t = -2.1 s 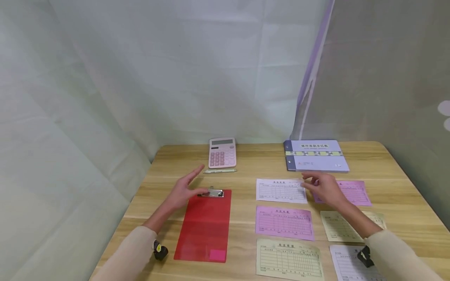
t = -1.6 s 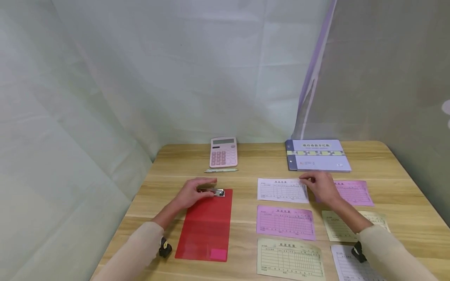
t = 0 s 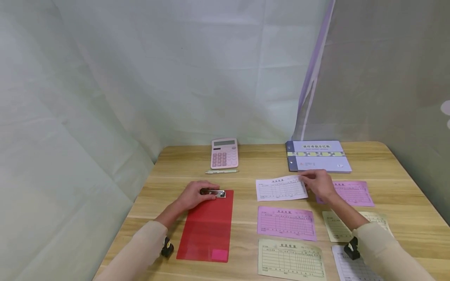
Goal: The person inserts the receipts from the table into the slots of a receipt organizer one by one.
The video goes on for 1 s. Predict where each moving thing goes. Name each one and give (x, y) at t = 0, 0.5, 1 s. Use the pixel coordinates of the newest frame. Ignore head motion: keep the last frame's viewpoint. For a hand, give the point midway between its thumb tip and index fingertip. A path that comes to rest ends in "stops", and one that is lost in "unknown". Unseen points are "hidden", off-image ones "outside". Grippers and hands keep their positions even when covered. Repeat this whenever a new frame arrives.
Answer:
white receipt: (281, 188) (274, 184) (248, 190)
right hand: (293, 177) (285, 170) (260, 176)

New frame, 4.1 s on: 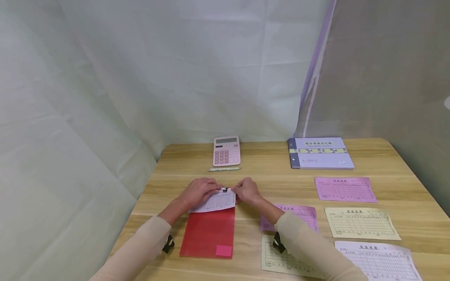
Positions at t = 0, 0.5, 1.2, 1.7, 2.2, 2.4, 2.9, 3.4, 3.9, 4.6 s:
pink receipt: (295, 214) (295, 214) (295, 214) (295, 214) (295, 214) (295, 214) (295, 214) (295, 214) (297, 225) (289, 206)
right hand: (225, 191) (224, 192) (224, 192) (224, 192) (234, 184) (242, 177) (277, 180) (297, 204) (298, 208) (289, 189)

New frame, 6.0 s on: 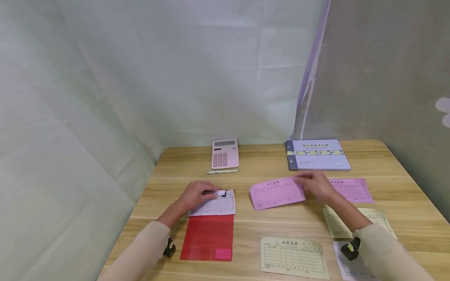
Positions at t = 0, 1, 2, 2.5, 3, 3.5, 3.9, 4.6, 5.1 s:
pink receipt: (278, 193) (239, 213) (216, 211) (214, 212) (213, 208) stops
right hand: (287, 179) (245, 196) (227, 196) (223, 194) (223, 194) (224, 193) (224, 192) (225, 186) (222, 197)

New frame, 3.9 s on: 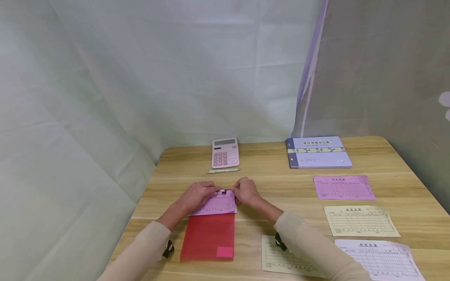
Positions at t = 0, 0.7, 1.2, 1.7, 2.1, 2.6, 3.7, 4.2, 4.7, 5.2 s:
yellow receipt: (285, 259) (285, 259) (285, 259) (285, 259) (285, 259) (285, 259) (285, 259) (293, 248) (285, 219) (284, 215)
right hand: (224, 192) (226, 186) (222, 196) (223, 194) (239, 176) (272, 187) (303, 243) (303, 235) (293, 207) (290, 203)

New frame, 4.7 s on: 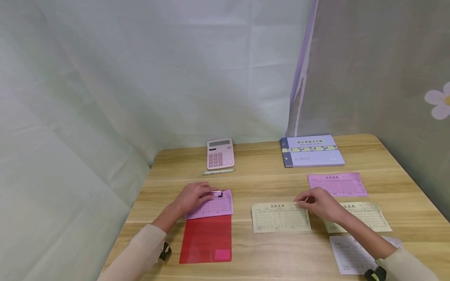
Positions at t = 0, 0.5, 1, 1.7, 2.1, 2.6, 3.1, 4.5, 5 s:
yellow receipt: (281, 217) (280, 213) (280, 213) (277, 205) (260, 200) (232, 211) (219, 211) (211, 207) (211, 205)
right hand: (289, 205) (286, 202) (288, 202) (286, 193) (269, 186) (239, 196) (227, 196) (220, 195) (219, 195)

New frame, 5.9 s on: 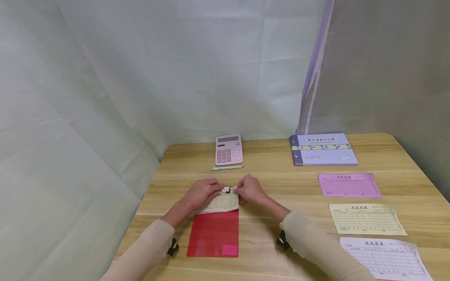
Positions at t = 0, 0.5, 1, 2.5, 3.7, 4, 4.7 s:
right hand: (229, 193) (227, 193) (233, 193) (341, 156) (361, 174) (362, 175) (364, 164)

